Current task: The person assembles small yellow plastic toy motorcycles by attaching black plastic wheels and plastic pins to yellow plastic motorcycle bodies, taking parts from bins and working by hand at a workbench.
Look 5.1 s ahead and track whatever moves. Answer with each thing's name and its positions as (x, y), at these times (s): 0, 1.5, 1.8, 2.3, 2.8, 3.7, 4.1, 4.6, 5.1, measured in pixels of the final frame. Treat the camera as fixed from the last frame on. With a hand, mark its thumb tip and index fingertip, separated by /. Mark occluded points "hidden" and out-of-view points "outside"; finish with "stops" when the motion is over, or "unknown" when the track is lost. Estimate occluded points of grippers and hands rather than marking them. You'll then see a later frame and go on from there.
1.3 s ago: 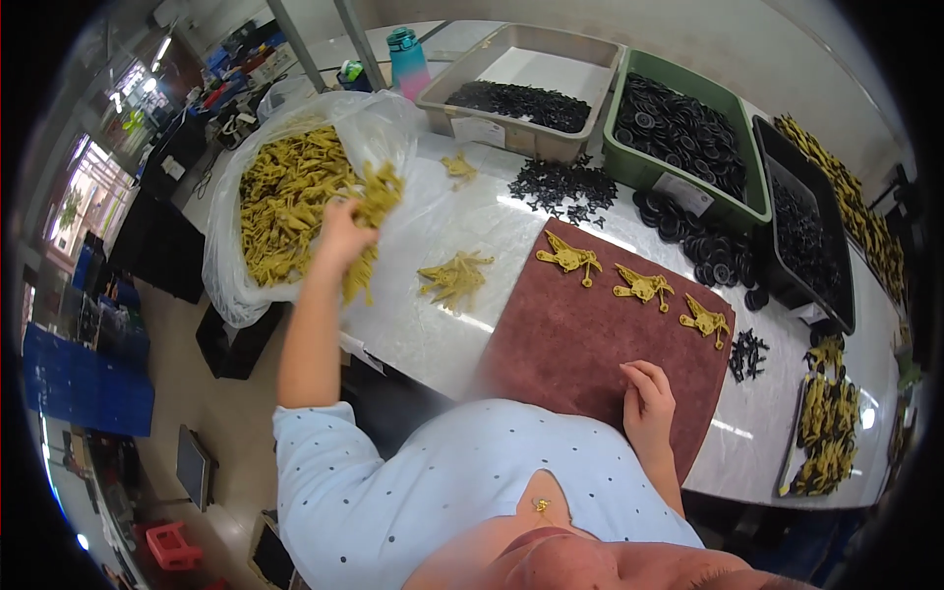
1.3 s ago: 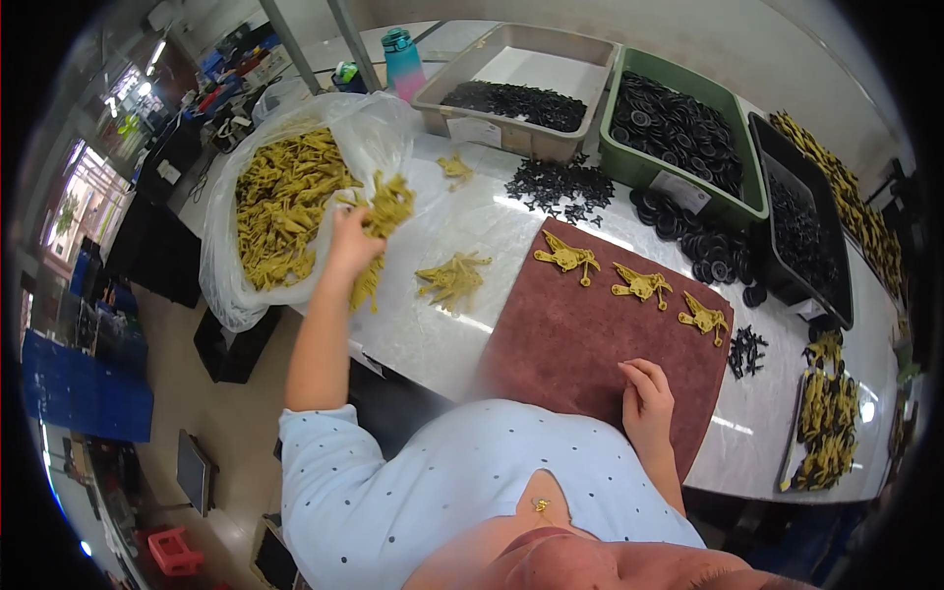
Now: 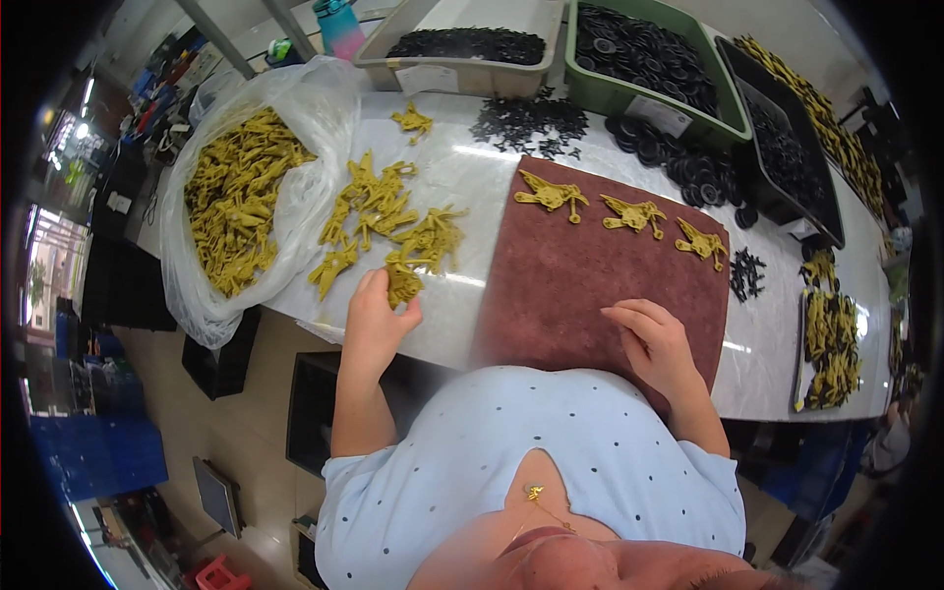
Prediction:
yellow motorcycle body: (401, 283) (404, 140) (399, 140) (414, 133) (420, 124) (542, 260) (557, 274) (570, 312) (570, 277)
yellow plastic motorcycle part: (411, 119) (411, 119) (411, 119) (391, 95) (425, 107) (537, 257) (435, 215) hidden hidden
left hand: (411, 297)/(390, 281) (403, 126)/(394, 122) (403, 147)/(383, 145) (385, 114)/(390, 111) (421, 138)/(412, 123) (532, 286)/(552, 267) (453, 250)/(451, 229) (437, 262)/(441, 225) (540, 315)/(560, 279)
right hand: (624, 331)/(611, 312) (636, 322)/(629, 304) (633, 322)/(625, 305) (633, 324)/(625, 306) (632, 323)/(625, 306) (588, 257)/(584, 219) (576, 266)/(580, 259) (588, 329)/(599, 288) (583, 296)/(587, 285)

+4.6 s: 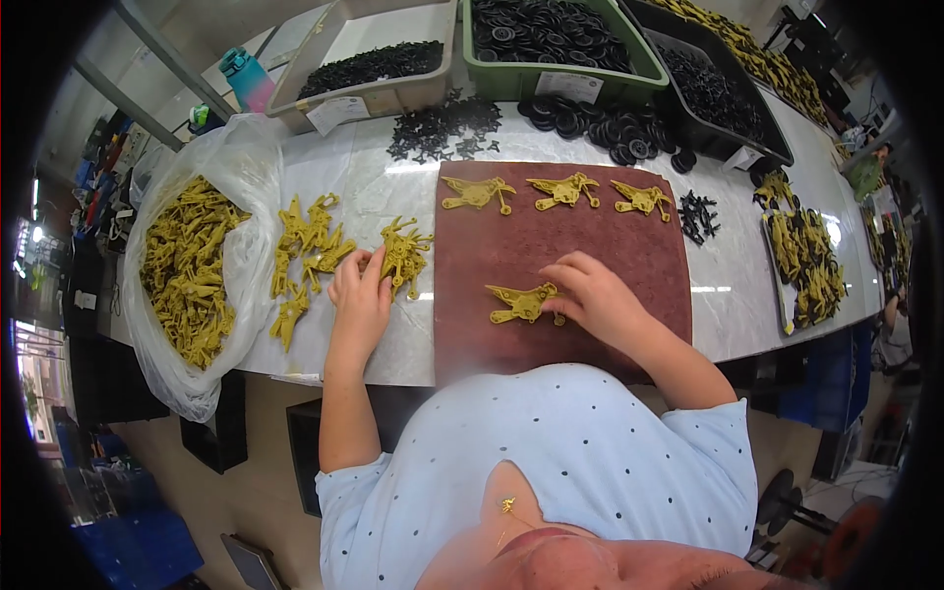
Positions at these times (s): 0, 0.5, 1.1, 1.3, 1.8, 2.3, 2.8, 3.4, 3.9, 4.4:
yellow motorcycle body: (524, 301) (514, 267) (493, 254) (493, 260) (475, 258) stops
yellow motorcycle body: hidden hidden hidden (315, 221) (315, 219) (506, 223) (551, 278) (513, 294) (562, 252) (562, 251)
small yellow plastic offcut: hidden hidden hidden hidden hidden (453, 214) (449, 251) (445, 303) hidden hidden
left hand: (385, 285)/(380, 249) (495, 312)/(504, 271) (479, 279)/(480, 241) (471, 273)/(475, 234) (312, 234)/(306, 237) (462, 255)/(456, 235) (556, 322)/(544, 259) (460, 331)/(442, 256) (402, 249)/(370, 220) (322, 260)/(302, 238)
right hand: (546, 313)/(547, 270) (535, 282)/(536, 270) (508, 262)/(513, 244) (514, 266)/(518, 239) (508, 261)/(501, 243) (542, 241)/(516, 245) (542, 303)/(535, 307) (526, 326)/(522, 323) (589, 256)/(588, 239) (587, 261)/(593, 231)

